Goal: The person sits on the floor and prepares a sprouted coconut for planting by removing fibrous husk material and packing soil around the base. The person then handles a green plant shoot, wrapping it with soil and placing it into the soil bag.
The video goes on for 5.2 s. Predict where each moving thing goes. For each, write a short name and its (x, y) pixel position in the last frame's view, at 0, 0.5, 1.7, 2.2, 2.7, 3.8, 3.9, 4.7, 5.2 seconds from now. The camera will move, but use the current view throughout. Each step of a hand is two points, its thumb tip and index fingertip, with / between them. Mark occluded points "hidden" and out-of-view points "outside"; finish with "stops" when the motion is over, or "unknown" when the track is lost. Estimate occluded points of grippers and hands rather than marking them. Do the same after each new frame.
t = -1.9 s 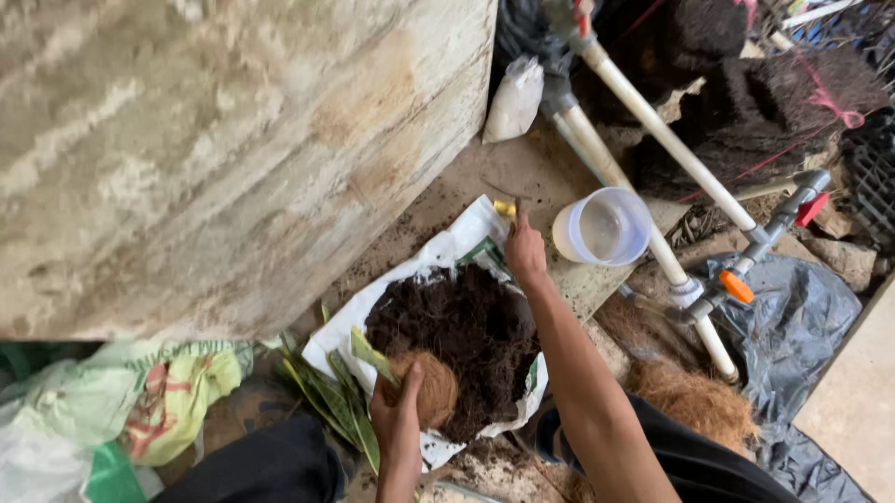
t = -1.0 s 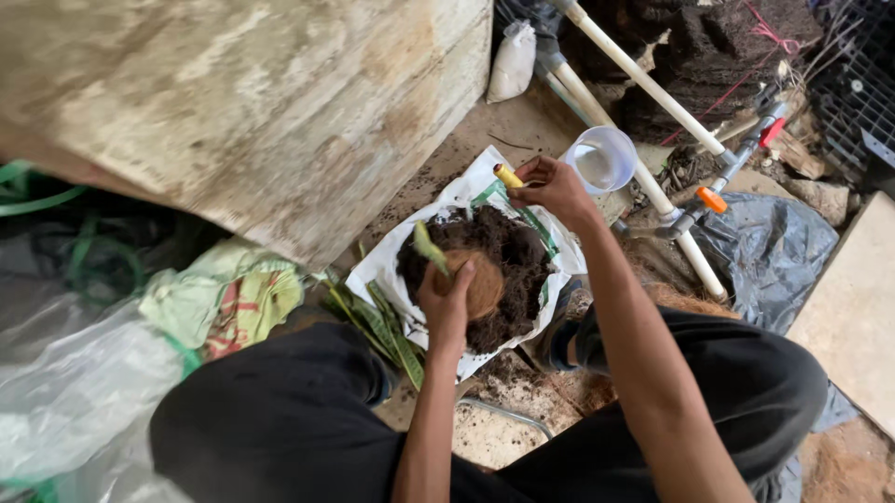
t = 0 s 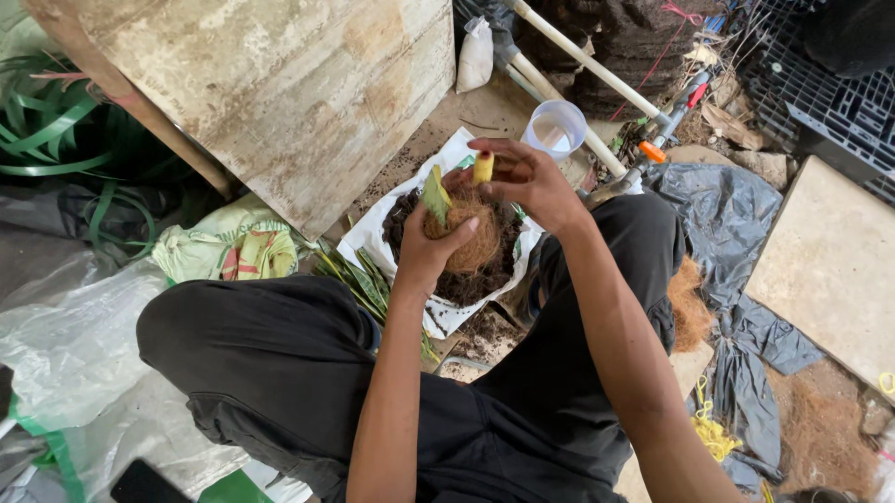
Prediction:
brown coconut-fiber ball with green leaf: (466, 233) (449, 220) (461, 218) (452, 218) (448, 214) (391, 210) (385, 211) (420, 213) (446, 215)
small yellow thread spool: (482, 168) (479, 184) (475, 181) (476, 188) (522, 175) (575, 193) (570, 195) (518, 171) (475, 177)
left hand: (474, 224)/(459, 191) (447, 194)/(421, 194) (447, 195)/(422, 194) (451, 198)/(429, 191) (445, 197)/(414, 192) (367, 191)/(358, 188) (357, 192)/(350, 189) (405, 194)/(398, 188) (434, 201)/(423, 194)
right hand: (487, 194)/(477, 149) (483, 188)/(477, 174) (478, 187)/(467, 160) (479, 191)/(477, 163) (511, 159)/(507, 168) (564, 167)/(568, 180) (563, 170)/(559, 182) (536, 163)/(545, 158) (480, 231)/(477, 203)

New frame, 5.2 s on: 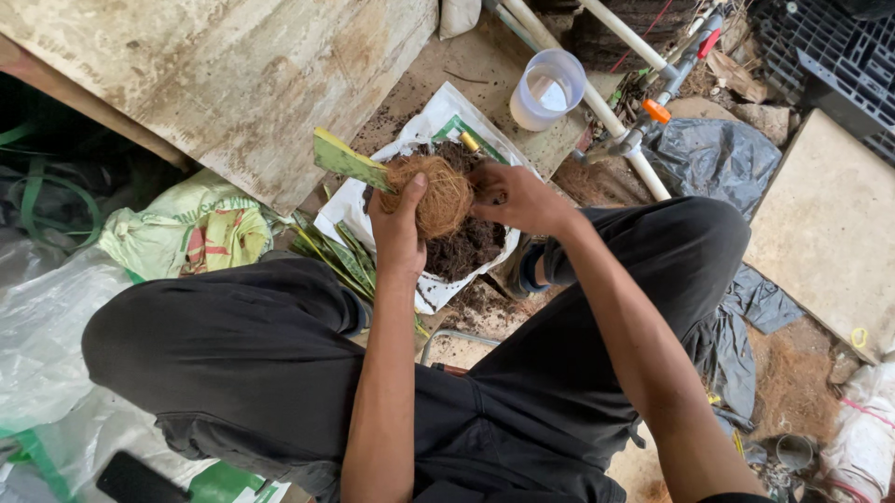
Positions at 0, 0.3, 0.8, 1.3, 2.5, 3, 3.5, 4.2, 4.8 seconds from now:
brown coconut-fiber ball with green leaf: (431, 196) (417, 194) (429, 197) (426, 200) (451, 211) (406, 190) (443, 207) (473, 223) (441, 203)
left hand: (417, 181)/(403, 170) (408, 173)/(380, 169) (424, 175)/(398, 168) (421, 184)/(411, 169) (455, 215)/(445, 152) (401, 188)/(392, 157) (463, 210)/(430, 166) (472, 206)/(457, 180) (406, 190)/(408, 164)
right hand: (469, 213)/(465, 180) (491, 187)/(485, 188) (471, 200)/(465, 196) (472, 269)/(459, 267) (470, 146)/(471, 147) (460, 235)/(454, 231) (470, 226)/(464, 216) (499, 148)/(512, 153) (459, 164)/(453, 158)

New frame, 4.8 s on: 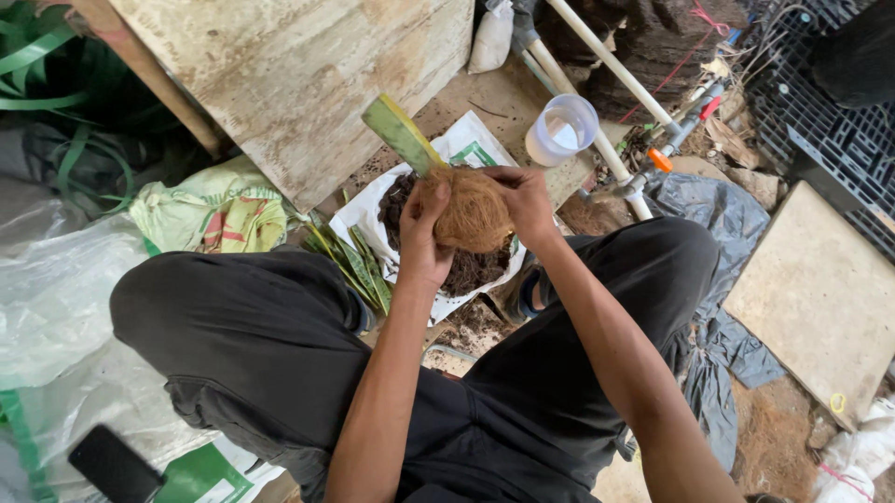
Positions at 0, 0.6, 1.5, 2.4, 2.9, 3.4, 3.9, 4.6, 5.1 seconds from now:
brown coconut-fiber ball with green leaf: (467, 210) (432, 197) (456, 208) (428, 199) (410, 193) (445, 206) (427, 198) (414, 203) (472, 231)
left hand: (440, 193)/(438, 172) (401, 179)/(400, 167) (443, 197)/(425, 168) (399, 184)/(398, 160) (384, 178)/(374, 157) (429, 192)/(410, 164) (436, 183)/(413, 167) (425, 174)/(392, 167) (467, 200)/(453, 181)
right hand: (482, 179)/(477, 173) (453, 258)/(457, 256) (481, 193)/(472, 182) (475, 205)/(464, 187) (492, 201)/(484, 184) (454, 247)/(446, 218) (455, 256)/(445, 254) (481, 226)/(481, 221) (493, 176)/(494, 169)

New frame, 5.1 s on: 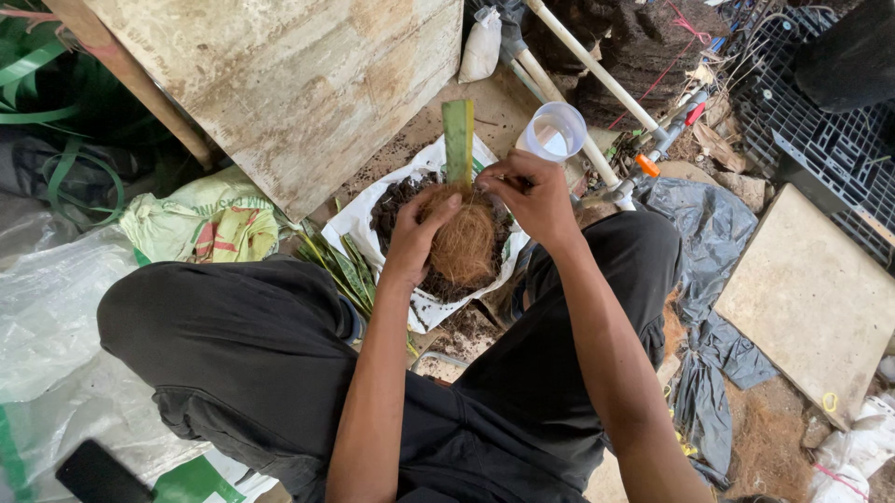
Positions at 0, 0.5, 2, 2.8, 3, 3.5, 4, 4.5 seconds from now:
brown coconut-fiber ball with green leaf: (464, 238) (447, 222) (461, 234) (445, 215) (463, 231) (417, 203) (454, 218) (446, 210)
left hand: (458, 207)/(446, 188) (435, 210)/(429, 176) (455, 239)/(447, 184) (441, 199)/(438, 178) (447, 204)/(467, 192) (410, 191)/(389, 160) (452, 204)/(442, 173) (437, 202)/(445, 175)
right hand: (483, 183)/(485, 176) (477, 184)/(473, 185) (494, 176)/(493, 173) (483, 206)/(481, 198) (492, 179)/(491, 176) (436, 270)/(431, 259) (497, 184)/(497, 176) (490, 192)/(486, 182)

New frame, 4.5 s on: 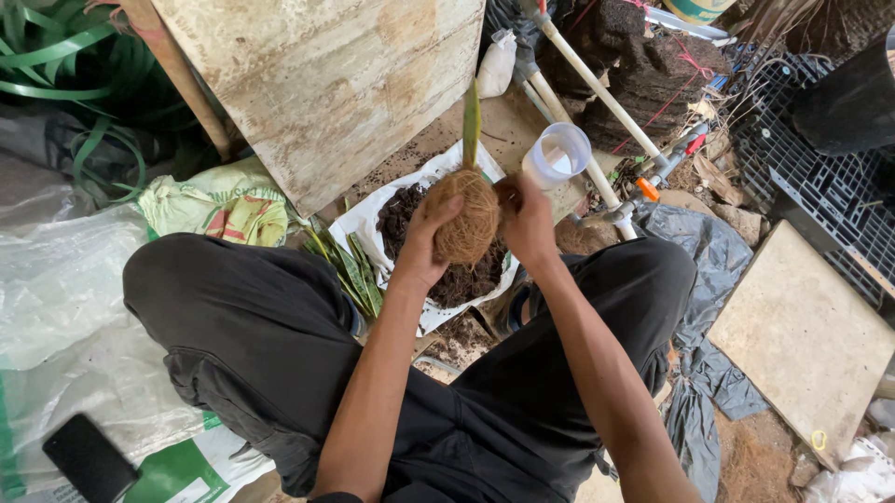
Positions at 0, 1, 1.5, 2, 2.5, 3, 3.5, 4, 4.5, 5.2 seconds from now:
brown coconut-fiber ball with green leaf: (463, 217) (482, 236) (431, 203) (479, 230) (430, 205) (475, 224) (434, 201) (473, 217) (460, 215) (469, 210)
left hand: (456, 207)/(462, 183) (465, 218)/(491, 195) (441, 194)/(401, 166) (470, 210)/(475, 184) (439, 198)/(412, 170) (472, 208)/(470, 183) (444, 197)/(410, 167) (476, 215)/(465, 178) (457, 211)/(455, 178) (481, 214)/(459, 173)
right hand: (504, 203)/(501, 193) (532, 173)/(531, 172) (446, 281)/(444, 278) (530, 174)/(532, 175) (447, 274)/(447, 274) (524, 165)/(521, 168) (452, 281)/(454, 279) (516, 182)/(513, 184) (480, 221)/(475, 208) (537, 180)/(530, 183)

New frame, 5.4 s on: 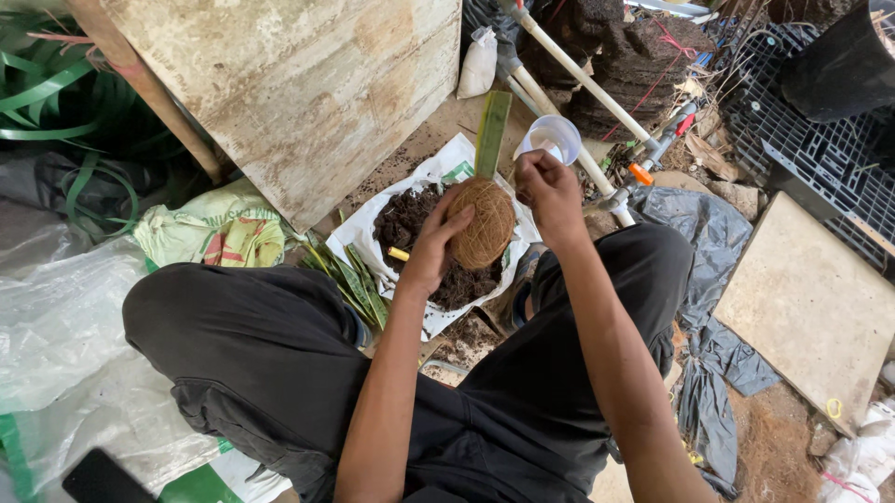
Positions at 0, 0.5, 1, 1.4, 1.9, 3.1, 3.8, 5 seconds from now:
brown coconut-fiber ball with green leaf: (477, 222) (428, 204) (454, 211) (476, 229) (429, 205) (423, 204) (472, 222) (472, 223)
left hand: (472, 211)/(470, 181) (442, 208)/(406, 170) (461, 215)/(441, 173) (466, 219)/(473, 192) (432, 200)/(407, 170) (426, 195)/(399, 174) (457, 211)/(460, 186) (468, 219)/(458, 185)
right hand: (522, 168)/(517, 168) (448, 258)/(441, 257) (512, 189)/(504, 193) (500, 185)/(496, 184) (449, 277)/(443, 281) (443, 276)/(442, 282) (495, 188)/(486, 188) (506, 184)/(501, 192)

